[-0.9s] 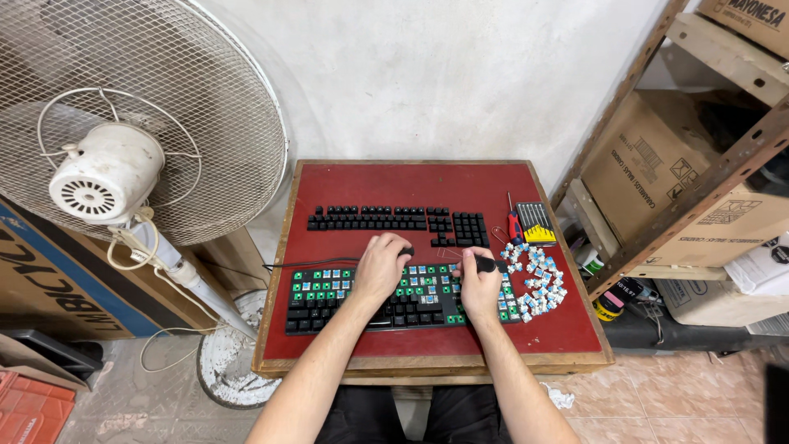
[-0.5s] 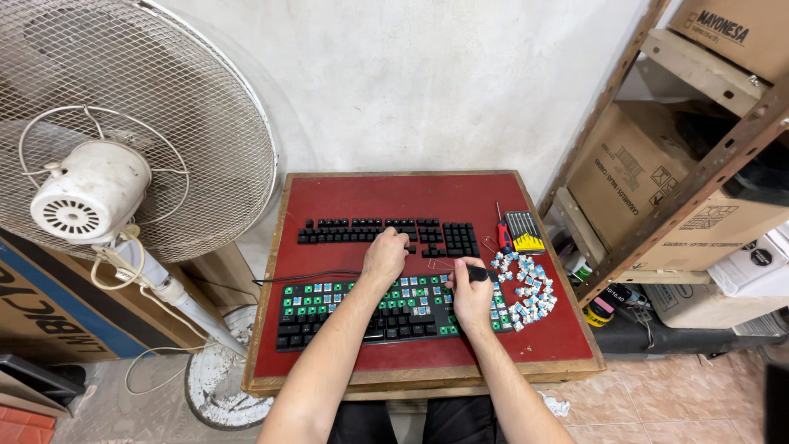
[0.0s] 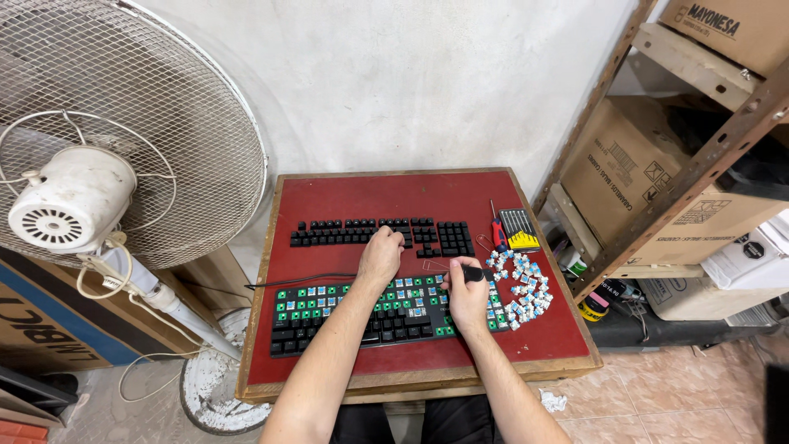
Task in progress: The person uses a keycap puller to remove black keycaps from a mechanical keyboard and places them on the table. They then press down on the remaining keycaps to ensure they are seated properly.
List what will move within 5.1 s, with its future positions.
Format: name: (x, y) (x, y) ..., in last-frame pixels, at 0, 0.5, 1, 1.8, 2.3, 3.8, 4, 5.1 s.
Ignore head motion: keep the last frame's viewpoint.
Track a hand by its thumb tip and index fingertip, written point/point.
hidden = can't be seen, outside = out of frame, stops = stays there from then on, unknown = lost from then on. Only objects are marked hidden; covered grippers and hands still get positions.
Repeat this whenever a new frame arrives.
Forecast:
black keycap puller: (471, 273) (472, 273) (479, 275) (410, 295) (416, 302) (414, 278) stops
left hand: (405, 248)/(401, 247) (405, 246)/(400, 246) (401, 263)/(393, 265) (391, 277)/(388, 278) (390, 277)/(387, 278) (400, 288)/(401, 279) stops
right hand: (456, 263)/(450, 263) (456, 262)/(451, 263) (469, 263)/(457, 266) (394, 293)/(401, 299) (397, 300)/(405, 307) (404, 285)/(406, 285) stops

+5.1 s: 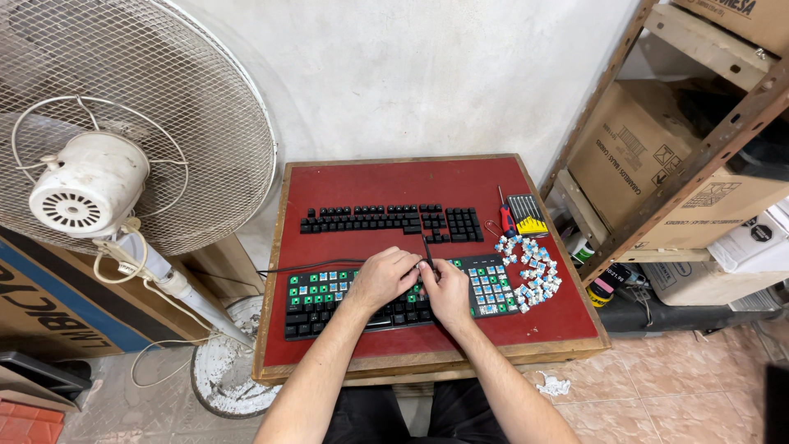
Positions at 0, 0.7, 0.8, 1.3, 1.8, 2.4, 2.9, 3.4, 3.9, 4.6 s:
black keycap puller: (429, 257) (423, 264) (424, 259) (434, 251) (441, 250) (442, 251) (440, 251) (442, 252) (439, 252) (518, 254)
small black keycap: hidden (407, 268) (407, 268) (390, 242) (395, 237) (400, 230) stops
left hand: (419, 268)/(419, 261) (412, 269)/(414, 255) (415, 267)/(417, 254) (389, 249)/(394, 237) (399, 245)/(396, 232) (398, 237)/(392, 236) (398, 234)/(391, 235) (399, 233)/(393, 234) (399, 254)/(389, 257) (390, 262)/(381, 267)
right hand: (422, 264)/(420, 269) (414, 269)/(414, 259) (413, 267)/(417, 257) (428, 261)/(431, 259) (434, 260)/(437, 258) (433, 262)/(436, 259) (433, 262)/(436, 259) (434, 262)/(436, 259) (429, 263)/(434, 261) (513, 255)/(515, 252)

